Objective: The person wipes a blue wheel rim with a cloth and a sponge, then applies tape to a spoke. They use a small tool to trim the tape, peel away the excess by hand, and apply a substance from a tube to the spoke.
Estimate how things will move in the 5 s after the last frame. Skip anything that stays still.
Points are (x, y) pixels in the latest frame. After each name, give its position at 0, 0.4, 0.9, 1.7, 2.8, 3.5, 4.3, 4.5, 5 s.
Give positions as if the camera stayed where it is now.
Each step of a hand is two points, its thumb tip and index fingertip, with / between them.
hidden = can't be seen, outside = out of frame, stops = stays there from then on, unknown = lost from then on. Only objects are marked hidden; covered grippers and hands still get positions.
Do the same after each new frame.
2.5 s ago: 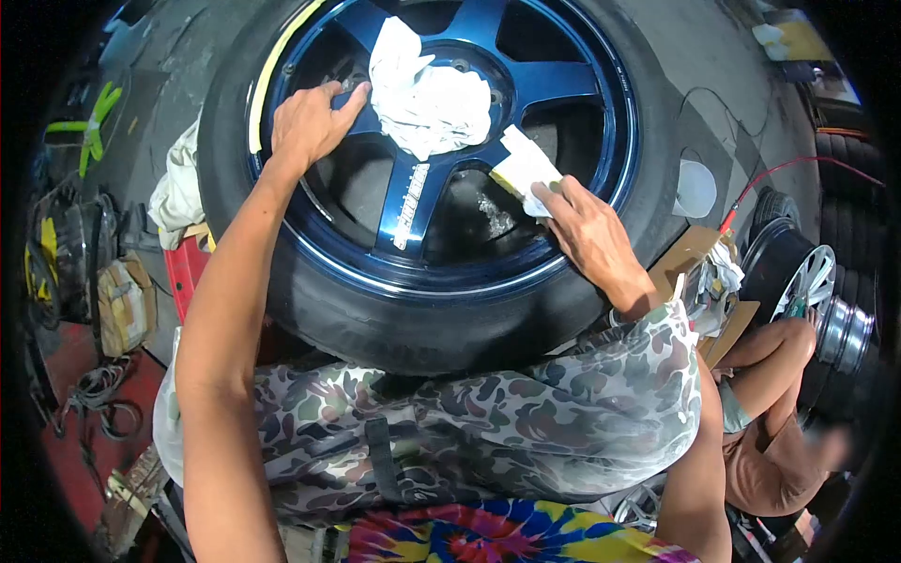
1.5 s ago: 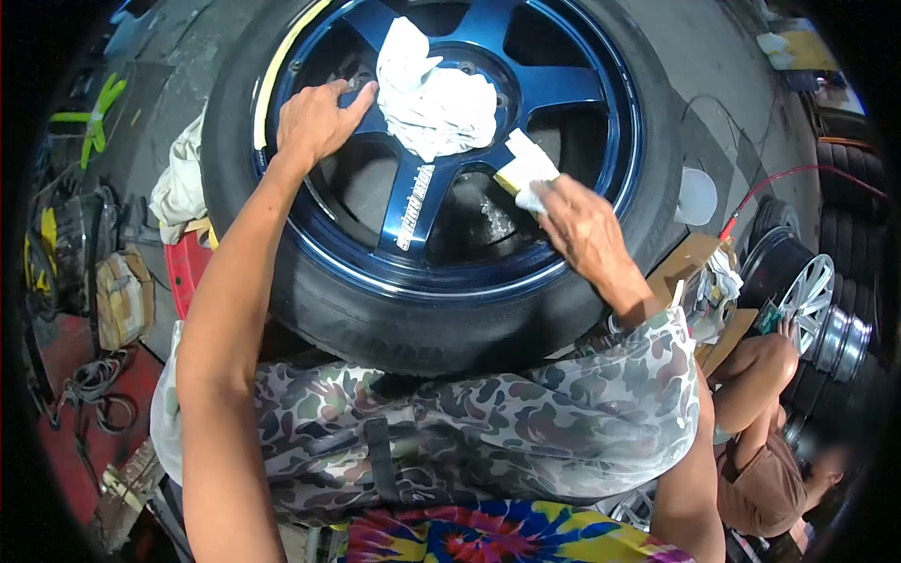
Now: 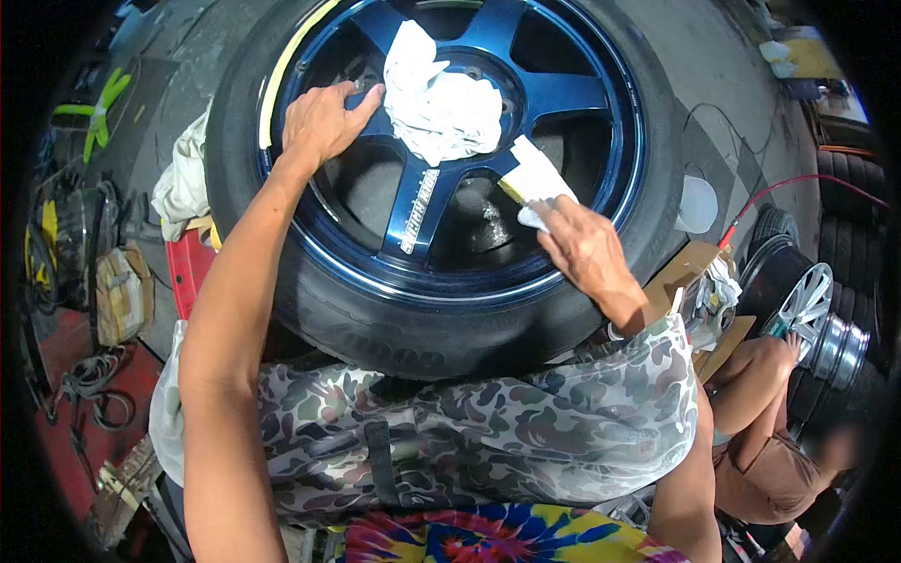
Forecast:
right hand: (543, 231)/(541, 204) (542, 221)/(540, 193) (544, 216)/(539, 190) (538, 226)/(532, 198) (561, 230)/(549, 199) (560, 222)/(543, 186) (558, 237)/(547, 206) (549, 229)/(536, 197) (553, 222)/(538, 192)

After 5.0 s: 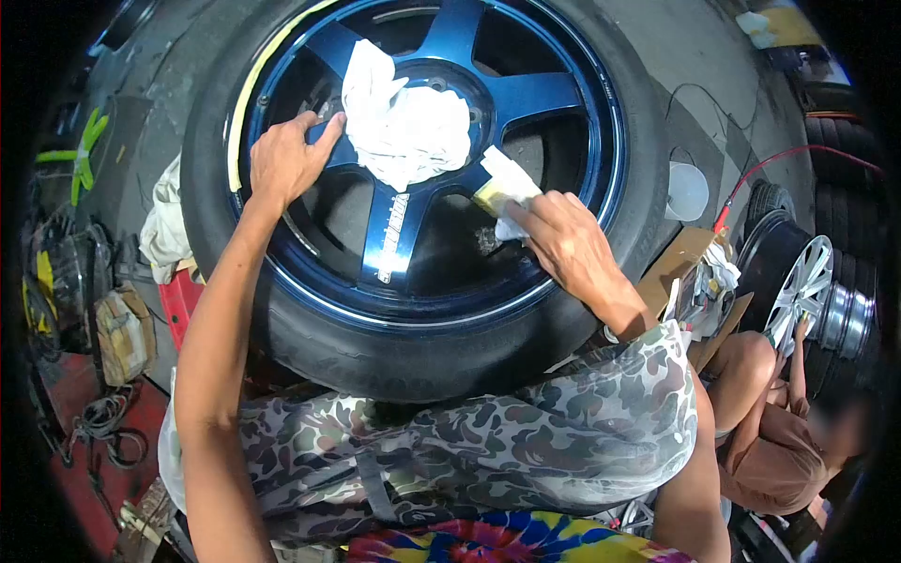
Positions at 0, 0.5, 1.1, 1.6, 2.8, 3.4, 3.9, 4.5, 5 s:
small purple and white sandpaper piece: (511, 224) (533, 234) (533, 231) (622, 192) (583, 202) (558, 217) (556, 213) (544, 221) (542, 224)
left hand: (341, 117)/(314, 120) (343, 119)/(313, 117) (342, 116)/(312, 116) (486, 235)/(486, 195) (517, 270)/(528, 224) (514, 262)/(507, 251) (501, 262)/(485, 260) stops
right hand: (532, 233)/(512, 204) (549, 248)/(534, 216) (549, 245)/(529, 211) (611, 188)/(606, 186) (572, 204)/(585, 201) (539, 208)/(556, 209) (533, 205)/(549, 205) (520, 212)/(537, 212) (522, 211)/(539, 211)

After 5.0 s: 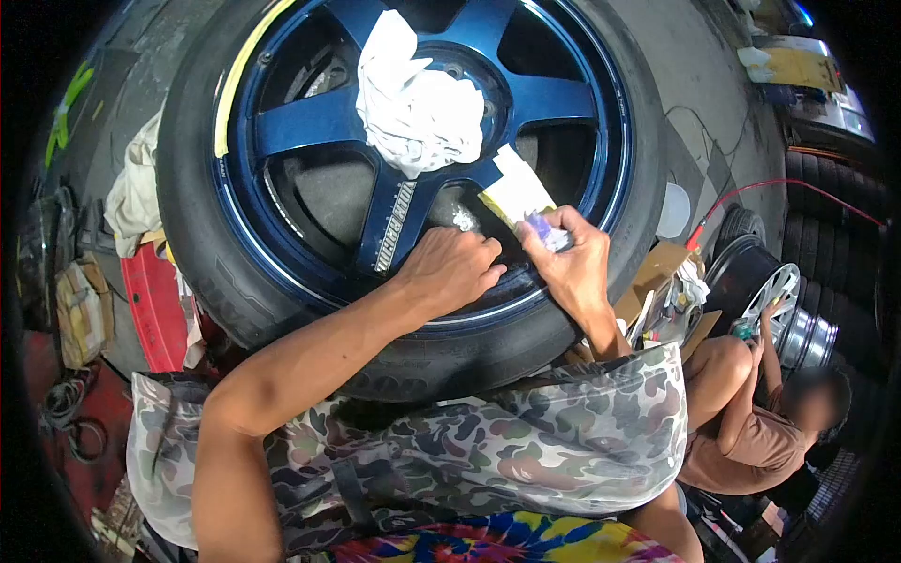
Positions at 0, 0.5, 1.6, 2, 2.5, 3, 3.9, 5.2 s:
small purple and white sandpaper piece: (548, 232) (549, 232) (556, 225) (550, 233) (553, 233) (553, 231) (558, 229) (563, 218)

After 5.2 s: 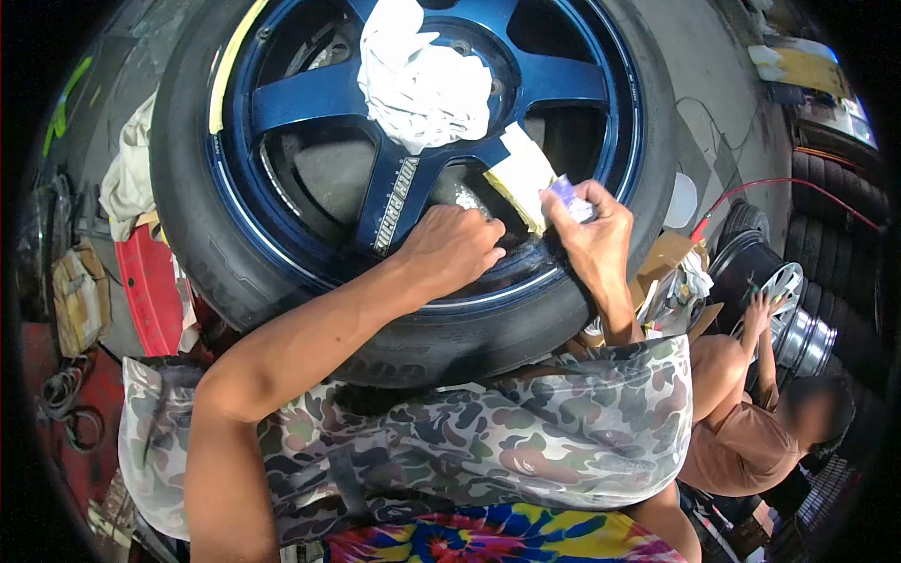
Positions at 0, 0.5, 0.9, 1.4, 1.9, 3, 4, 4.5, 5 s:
small purple and white sandpaper piece: (570, 200) (568, 201) (606, 202) (603, 192) (590, 189) (596, 201) (549, 222) (536, 204) (548, 221)
left hand: (498, 250)/(485, 239) (500, 252)/(484, 240) (518, 232)/(511, 210) (535, 259)/(533, 198) (530, 248)/(532, 190) (517, 238)/(527, 187) (386, 29)/(369, 25) (351, 43)/(316, 56) (351, 40)/(316, 55)
right hand: (541, 197)/(554, 203) (545, 193)/(558, 200) (592, 183)/(598, 191) (594, 180)/(607, 181) (584, 187)/(590, 191) (573, 193)/(587, 192) (555, 245)/(545, 200) (547, 220)/(533, 182) (556, 235)/(543, 200)

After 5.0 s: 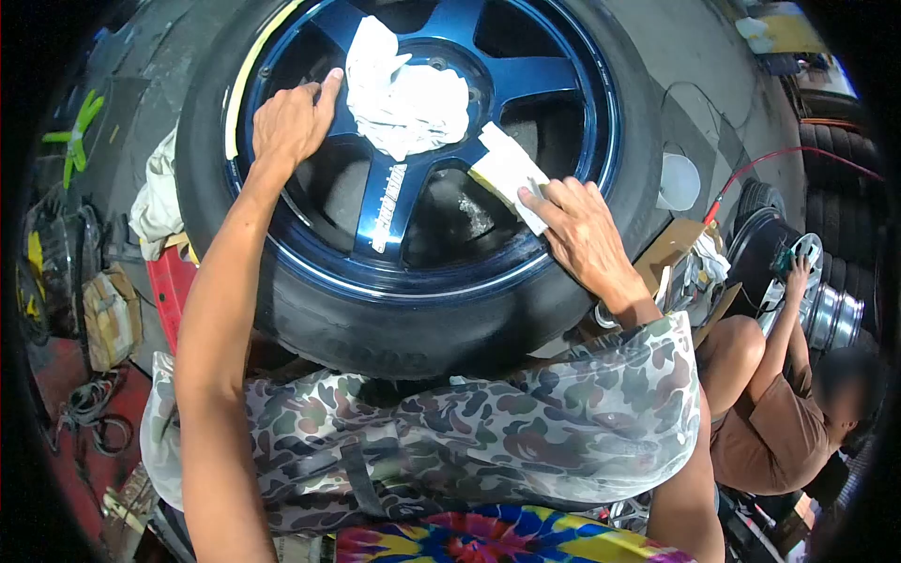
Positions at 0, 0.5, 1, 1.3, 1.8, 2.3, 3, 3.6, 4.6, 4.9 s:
small purple and white sandpaper piece: (534, 208) (531, 203) (514, 200) (517, 207) (516, 199) (524, 212) (508, 205) (507, 212) (526, 213) (527, 213)
right hand: (545, 222)/(525, 189) (535, 216)/(519, 183) (531, 212)/(504, 175) (528, 224)/(503, 187) (531, 218)/(507, 181) (541, 221)/(518, 190) (524, 212)/(513, 188) (528, 213)/(505, 184) (534, 225)/(521, 196) (534, 220)/(519, 192)

